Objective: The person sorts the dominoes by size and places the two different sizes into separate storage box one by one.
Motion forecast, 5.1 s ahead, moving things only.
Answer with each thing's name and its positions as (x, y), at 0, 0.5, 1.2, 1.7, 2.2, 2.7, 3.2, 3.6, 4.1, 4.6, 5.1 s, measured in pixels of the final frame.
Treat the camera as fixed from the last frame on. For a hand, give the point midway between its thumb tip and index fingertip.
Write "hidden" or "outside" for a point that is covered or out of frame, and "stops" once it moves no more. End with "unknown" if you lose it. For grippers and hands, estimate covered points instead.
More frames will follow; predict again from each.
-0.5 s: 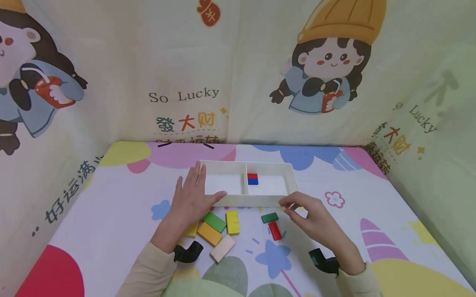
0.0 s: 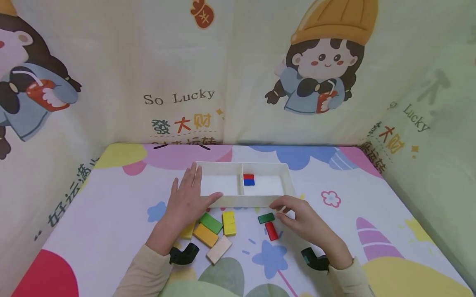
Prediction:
small dark green domino: (266, 218) (266, 218) (266, 219) (266, 219) (266, 218) (267, 216) (269, 206) (269, 192) (262, 186) (260, 185) (255, 186)
right hand: (274, 214) (273, 219) (269, 222) (269, 222) (267, 223) (268, 221) (271, 211) (270, 195) (262, 188) (259, 188) (254, 188)

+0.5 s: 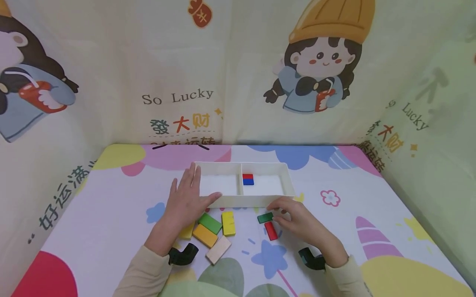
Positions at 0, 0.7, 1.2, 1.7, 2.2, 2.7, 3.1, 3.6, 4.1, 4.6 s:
small dark green domino: (266, 217) (265, 218) (266, 218) (265, 218) (266, 216) (268, 205) (268, 191) (261, 185) (259, 184) (254, 186)
right hand: (272, 218) (268, 222) (268, 221) (266, 222) (267, 220) (270, 210) (269, 194) (261, 187) (258, 187) (253, 187)

